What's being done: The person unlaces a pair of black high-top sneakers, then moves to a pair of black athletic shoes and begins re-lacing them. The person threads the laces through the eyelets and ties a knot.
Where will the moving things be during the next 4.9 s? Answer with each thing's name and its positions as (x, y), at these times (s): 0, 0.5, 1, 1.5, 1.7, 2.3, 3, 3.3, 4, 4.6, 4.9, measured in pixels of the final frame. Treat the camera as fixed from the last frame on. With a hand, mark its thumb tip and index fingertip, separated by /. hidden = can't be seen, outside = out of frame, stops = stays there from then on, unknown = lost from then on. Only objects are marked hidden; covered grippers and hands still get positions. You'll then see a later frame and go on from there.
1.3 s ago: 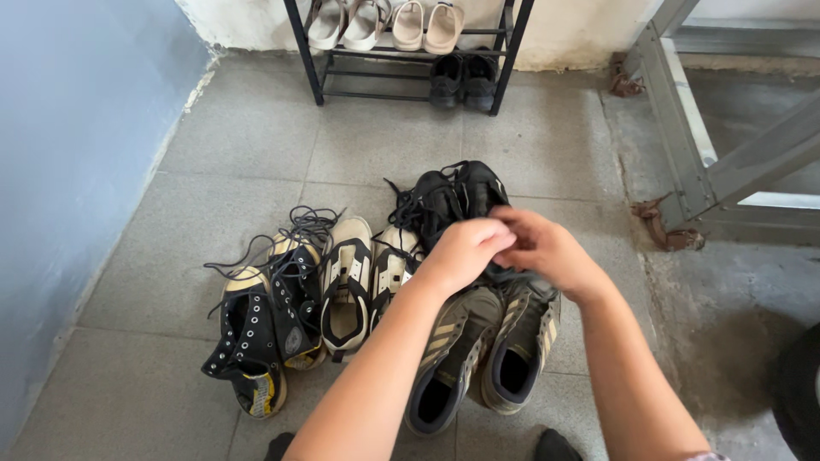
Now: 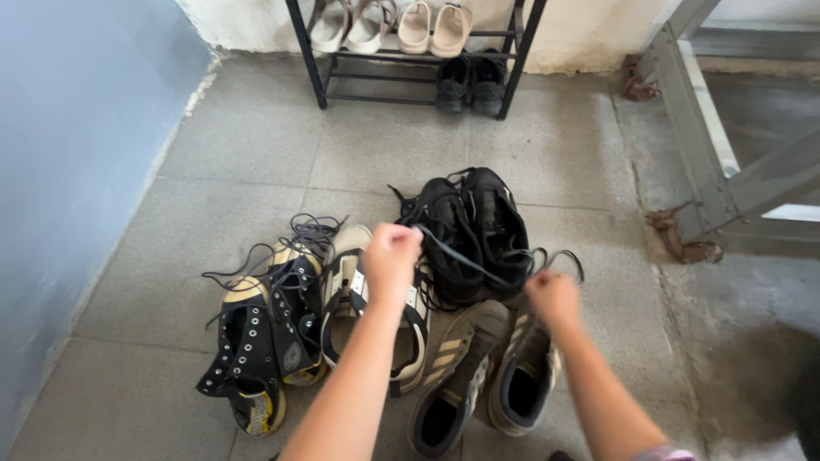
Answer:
dark gray flat shoelace: (484, 271) (513, 260) (513, 290) (550, 279) (551, 282) (532, 255) (548, 250) (535, 245) (473, 241) (534, 252) (542, 268)
left hand: (415, 233)/(411, 235) (414, 200)/(404, 200) (388, 162)/(374, 166) (534, 261)/(536, 240) (542, 261)/(539, 247) (337, 208)/(335, 207) (517, 279)/(521, 262) (437, 287)/(437, 293) (448, 281)/(448, 268) (504, 284)/(511, 285) (469, 286)/(473, 289)
right hand: (530, 276)/(532, 277) (639, 202)/(643, 191) (770, 177)/(763, 169) (557, 264)/(548, 248) (552, 257)/(550, 225) (620, 263)/(608, 250) (597, 236)/(589, 223) (611, 209)/(608, 198) (520, 309)/(520, 302) (586, 236)/(583, 227) (671, 236)/(690, 221)

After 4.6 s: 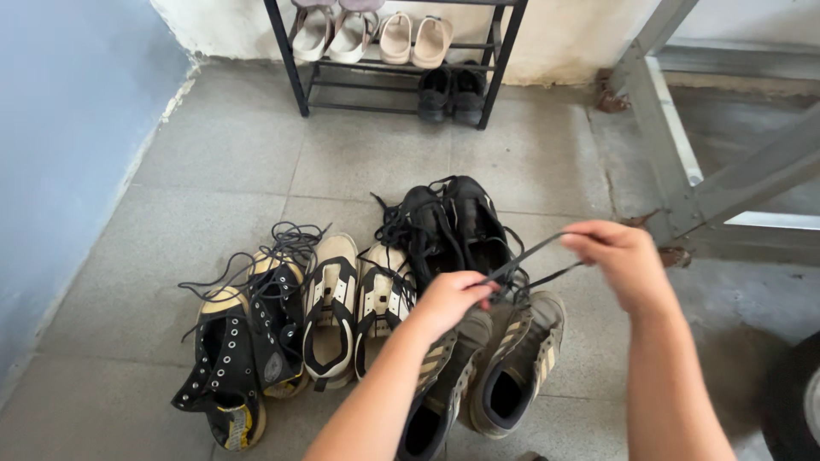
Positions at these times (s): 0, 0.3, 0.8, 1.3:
dark gray flat shoelace: (519, 259) (527, 274) (520, 269) (488, 318)
left hand: (490, 290)/(497, 291) (456, 293)/(460, 296) (466, 296)/(471, 300) (481, 295)/(486, 300)
right hand: (568, 242)/(565, 234) (648, 243)/(665, 228) (591, 257)/(588, 254) (485, 306)/(477, 292)

